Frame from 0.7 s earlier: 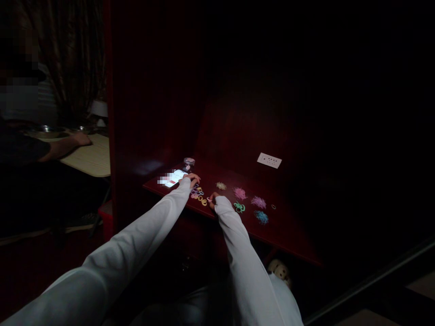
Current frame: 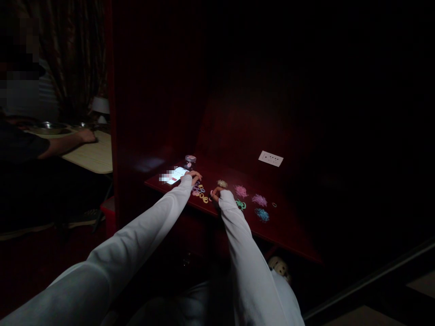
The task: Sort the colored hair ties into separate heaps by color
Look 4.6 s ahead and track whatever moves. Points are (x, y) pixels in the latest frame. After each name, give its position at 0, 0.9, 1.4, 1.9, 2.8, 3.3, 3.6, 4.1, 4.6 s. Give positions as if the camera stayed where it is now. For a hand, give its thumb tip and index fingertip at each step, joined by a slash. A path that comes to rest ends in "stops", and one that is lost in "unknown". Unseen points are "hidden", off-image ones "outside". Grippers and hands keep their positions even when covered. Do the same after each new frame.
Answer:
pink hair tie: hidden hidden hidden (209, 188) (211, 176) stops
orange hair tie: (212, 194) (212, 198) hidden hidden (221, 196) stops
left hand: (198, 176)/(200, 181) (200, 177)/(201, 180) (204, 184)/(207, 184) (208, 186)/(207, 191) (211, 174)/(208, 177) (213, 176)/(209, 176) (213, 177)/(210, 179) (209, 176)/(208, 178) (209, 175)/(209, 177)
right hand: (211, 193)/(213, 197) (212, 197)/(212, 200) (213, 191)/(212, 194) (209, 190)/(207, 191) (213, 204)/(211, 204) (212, 203)/(212, 202) (208, 203)/(209, 202) (211, 206)/(210, 203) unknown

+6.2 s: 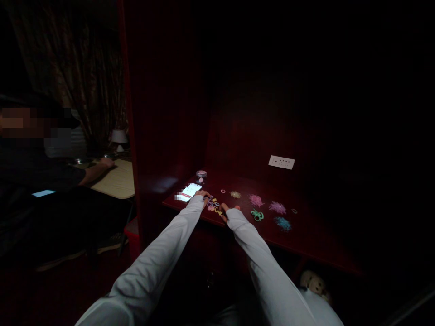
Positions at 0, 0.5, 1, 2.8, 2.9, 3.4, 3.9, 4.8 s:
yellow hair tie: (224, 216) (264, 223) (310, 232) hidden hidden hidden hidden hidden
left hand: (205, 199)/(210, 198) (206, 199)/(209, 199) (207, 199)/(208, 199) (204, 196)/(209, 197) (204, 198)/(209, 197) (213, 201)/(213, 200) stops

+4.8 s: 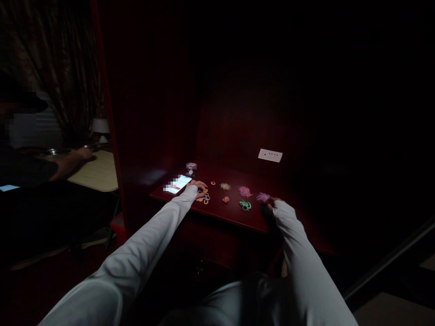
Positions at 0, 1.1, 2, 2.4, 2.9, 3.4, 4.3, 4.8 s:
yellow hair tie: hidden hidden (207, 199) (207, 199) (213, 193) (233, 194) (294, 211) (288, 216)
yellow hair tie: hidden hidden hidden hidden (213, 192) (231, 193) (235, 195) (235, 197)
yellow hair tie: hidden hidden hidden hidden (212, 192) (231, 193) (234, 195) (235, 197)
left hand: (204, 193)/(204, 193) (203, 191)/(204, 190) (203, 204)/(206, 201) (205, 202)/(207, 201) (213, 196)/(212, 196) (233, 196)/(233, 195) (235, 198)/(234, 196) (237, 199)/(235, 197)
right hand: (268, 203)/(266, 203) (267, 204)/(265, 204) (268, 205)/(265, 204) (267, 205)/(264, 205) (262, 203)/(258, 202) (239, 201)/(235, 197) (292, 209)/(293, 215) (290, 214)/(290, 217)

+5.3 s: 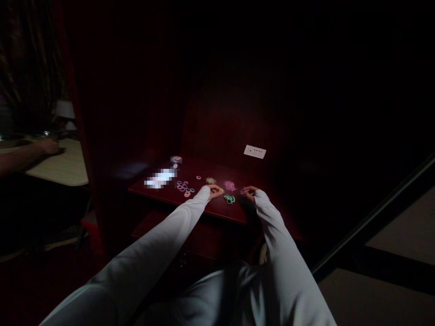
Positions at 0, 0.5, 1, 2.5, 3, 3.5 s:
yellow hair tie: (221, 192) (223, 193) (232, 190) (260, 197) hidden hidden
right hand: (244, 193)/(242, 193) (224, 193)/(224, 193) (235, 189)/(234, 190) (258, 196)/(257, 196) (263, 204)/(264, 203) (250, 193)/(249, 192)

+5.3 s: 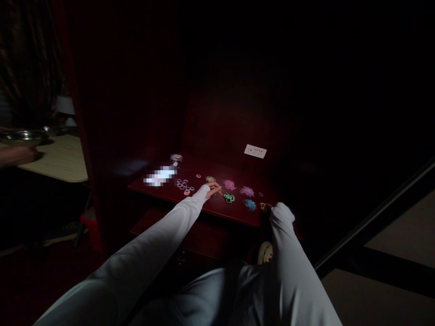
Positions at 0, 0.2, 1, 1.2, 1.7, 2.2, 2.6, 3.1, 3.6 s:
left hand: (223, 186)/(219, 191) (223, 186)/(219, 191) (225, 188)/(220, 194) (199, 177)/(197, 182) (184, 182)/(188, 182) (189, 193)/(192, 193) stops
right hand: (269, 203)/(272, 208) (272, 202)/(273, 209) (268, 198)/(267, 201) (267, 198)/(266, 200) (265, 196)/(264, 198) (266, 199)/(266, 202) (264, 199)/(263, 202) (261, 200)/(260, 201) (259, 200)/(258, 202)

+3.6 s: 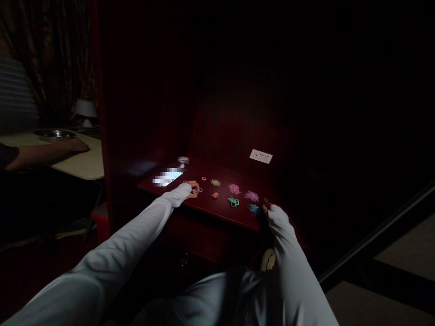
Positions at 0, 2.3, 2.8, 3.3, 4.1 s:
left hand: (194, 195)/(196, 193) (195, 191)/(194, 190) (198, 192)/(196, 192) (200, 183)/(196, 185) (202, 184)/(196, 186)
right hand: (264, 206)/(262, 207) (261, 208)/(259, 211) (260, 208)/(257, 211) (258, 200)/(257, 203) (199, 186)/(198, 186)

